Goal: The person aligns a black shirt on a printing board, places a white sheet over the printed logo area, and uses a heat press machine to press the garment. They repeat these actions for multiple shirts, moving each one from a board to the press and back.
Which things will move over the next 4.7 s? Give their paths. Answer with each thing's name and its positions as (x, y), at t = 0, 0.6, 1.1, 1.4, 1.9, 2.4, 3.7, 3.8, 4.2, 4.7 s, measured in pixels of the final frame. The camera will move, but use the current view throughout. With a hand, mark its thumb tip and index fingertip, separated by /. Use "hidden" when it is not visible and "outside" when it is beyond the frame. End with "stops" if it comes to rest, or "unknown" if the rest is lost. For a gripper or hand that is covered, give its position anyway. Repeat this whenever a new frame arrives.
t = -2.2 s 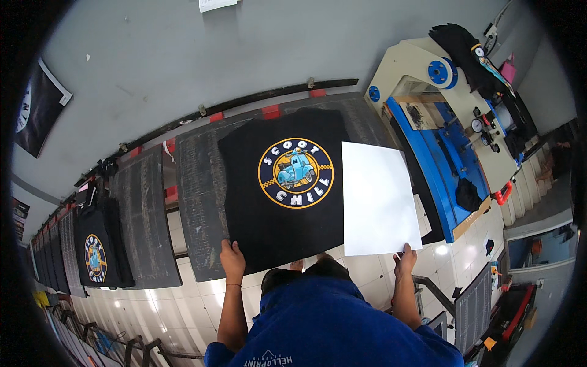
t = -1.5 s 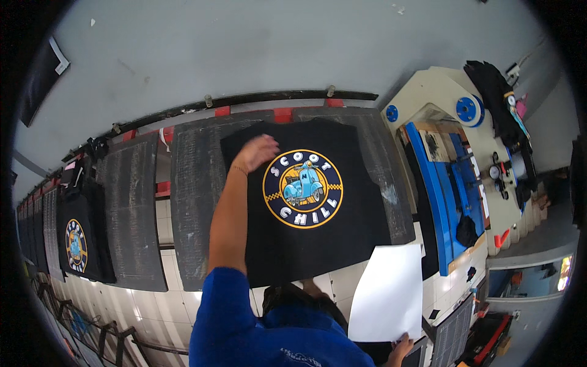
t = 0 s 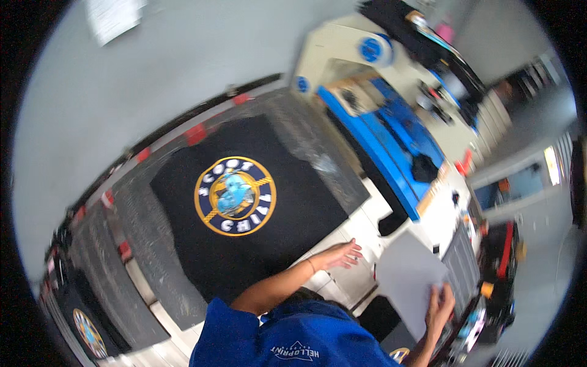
white paper sheet: (411, 280) (369, 256) (436, 268) (444, 284) (448, 285) (463, 267) (463, 267) (463, 267) (463, 267) hidden
blue and cream heat press head with red handle: (408, 128) (408, 128) (408, 128) (408, 128) (408, 128) (408, 128) (411, 125) (406, 122) (414, 116) (418, 103)
left hand: (352, 233)/(359, 244) (364, 226)/(383, 234) (355, 243)/(357, 249) (331, 258)/(326, 259) (294, 262)/(292, 262) (200, 284)/(193, 285) (298, 237)/(278, 226) (310, 232)/(291, 222) (367, 231)/(358, 219) (374, 223)/(364, 218)
right hand: (430, 291)/(433, 289) (393, 329)/(395, 327) (452, 315)/(449, 313) (437, 316)/(436, 315) (439, 292)/(439, 294) (342, 230)/(340, 223) (461, 159)/(461, 155) (458, 158)/(457, 154) (458, 146)/(458, 142) (453, 128)/(453, 128)

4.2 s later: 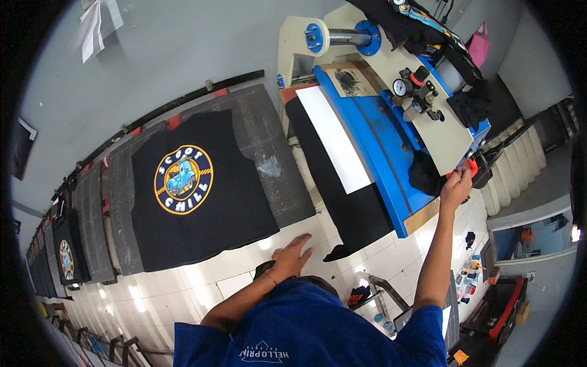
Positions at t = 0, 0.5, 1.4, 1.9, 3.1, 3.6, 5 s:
white paper sheet: (334, 139) (334, 139) (334, 139) (334, 139) (340, 136) (340, 134) (409, 331)
black shirt with scooter logo: (341, 200) (341, 200) (377, 174) (367, 169) (352, 173) stops
blue and cream heat press head with red handle: (404, 124) (424, 114) (435, 111) (435, 105) stops
left hand: (312, 250)/(308, 235) (329, 244)/(326, 236) (319, 255)/(317, 256) (339, 253)/(335, 253) (316, 243)/(309, 233) (335, 208)/(334, 195) (326, 195)/(327, 170)
right hand: (459, 171)/(461, 167) (465, 151)/(466, 152) (461, 146)/(471, 141) (415, 194)/(406, 197) (334, 191)/(337, 183) (370, 161)/(367, 166) (389, 366)/outside

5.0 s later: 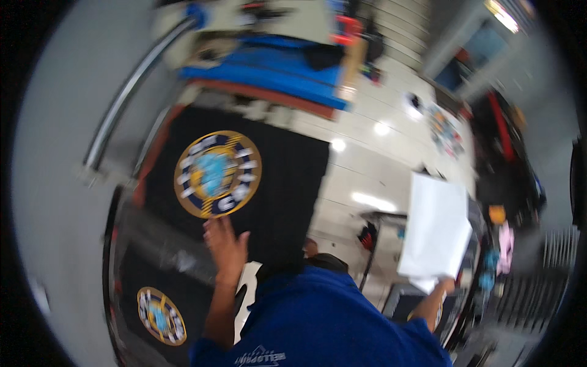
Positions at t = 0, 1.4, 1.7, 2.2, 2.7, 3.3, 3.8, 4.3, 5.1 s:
white paper sheet: (437, 228) (443, 249) stops
black shirt with scooter logo: (238, 182) (241, 196) (207, 288) (230, 305) outside (91, 318) (174, 329) (174, 320) (177, 308)
left hand: (244, 235)/(223, 216) (297, 302)/(294, 291) (268, 348)/(268, 333) outside unknown
right hand: (446, 274)/(447, 275) (352, 151)/(346, 156) (379, 116)/(368, 114) (297, 259)/(280, 261) (185, 350)/(159, 311) unknown

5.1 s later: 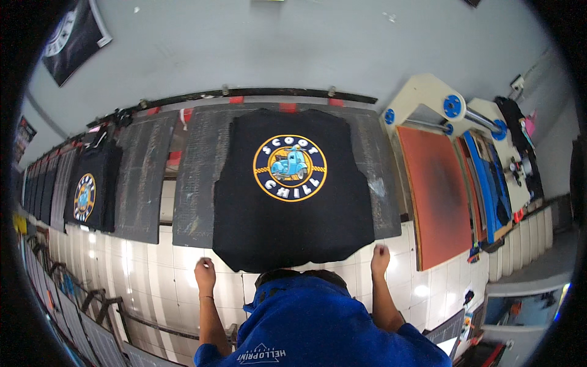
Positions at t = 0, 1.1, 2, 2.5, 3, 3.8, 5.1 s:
black shirt with scooter logo: hidden outside outside outside outside outside (480, 205)
left hand: (210, 260)/(211, 261) (346, 264)/(349, 261) (366, 331)/(368, 329) (369, 328)/(371, 326) (385, 344)/(387, 340) (492, 344)/(496, 346) (457, 246)/(446, 235)
right hand: (376, 245)/(375, 245) (377, 335)/(379, 336) (230, 357)/(228, 355) (239, 360)/(235, 355) outside unknown

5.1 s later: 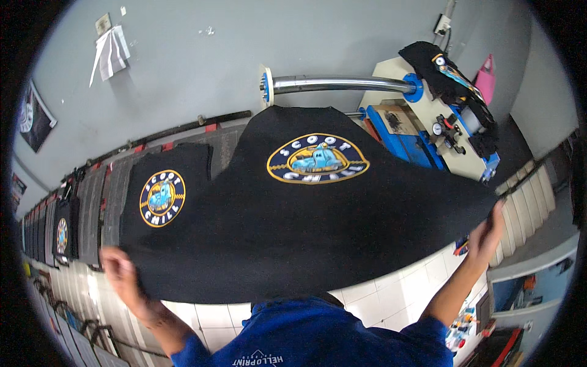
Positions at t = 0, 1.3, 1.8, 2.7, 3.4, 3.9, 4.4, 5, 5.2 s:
white paper sheet: outside outside outside outside outside outside (376, 323) (356, 284) (383, 276)
left hand: (130, 261)/(121, 246) (259, 319)/(259, 319) (269, 293)/(264, 299) (320, 328)/(320, 324) (322, 343)/(321, 340) (326, 340)/(325, 337) (361, 312)/(356, 307) (374, 273)/(360, 285) (382, 277)/(366, 276)
right hand: (494, 203)/(488, 190) (401, 275)/(399, 275) (369, 325)/(369, 324) outside outside outside (338, 330)/(344, 329) (342, 308)/(345, 302) (337, 313)/(339, 306)

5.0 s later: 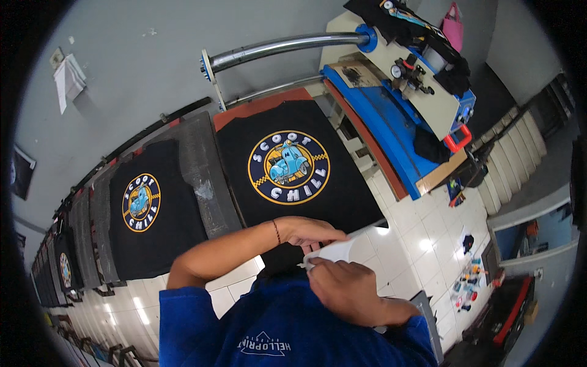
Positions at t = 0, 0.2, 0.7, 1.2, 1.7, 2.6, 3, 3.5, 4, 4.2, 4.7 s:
white paper sheet: (338, 250) (366, 237) (288, 182) (277, 159) (273, 162) (273, 162) (273, 162) hidden hidden hidden hidden
blue and cream heat press head with red handle: (399, 106) (399, 106) (399, 106) (399, 106) (402, 102) (366, 112) (306, 131) (289, 134) (283, 134) stops
left hand: (351, 236)/(342, 251) (357, 239)/(343, 241) (257, 206)/(260, 207) (245, 178)/(239, 183) (250, 184)/(238, 186) (269, 204)/(254, 194) (225, 236)/(226, 234) (234, 278)/(236, 276) (186, 274)/(186, 272) (168, 260)/(166, 256) (136, 241)/(127, 234)
right hand: (317, 279)/(317, 273) (308, 286)/(308, 278) (371, 229)/(367, 209) (450, 154)/(449, 151) (441, 144)/(448, 138) (457, 160)/(466, 140) (419, 182)/(427, 152) (407, 181)/(415, 153) (424, 176)/(429, 157) (437, 195)/(441, 183) (196, 194)/(202, 189)

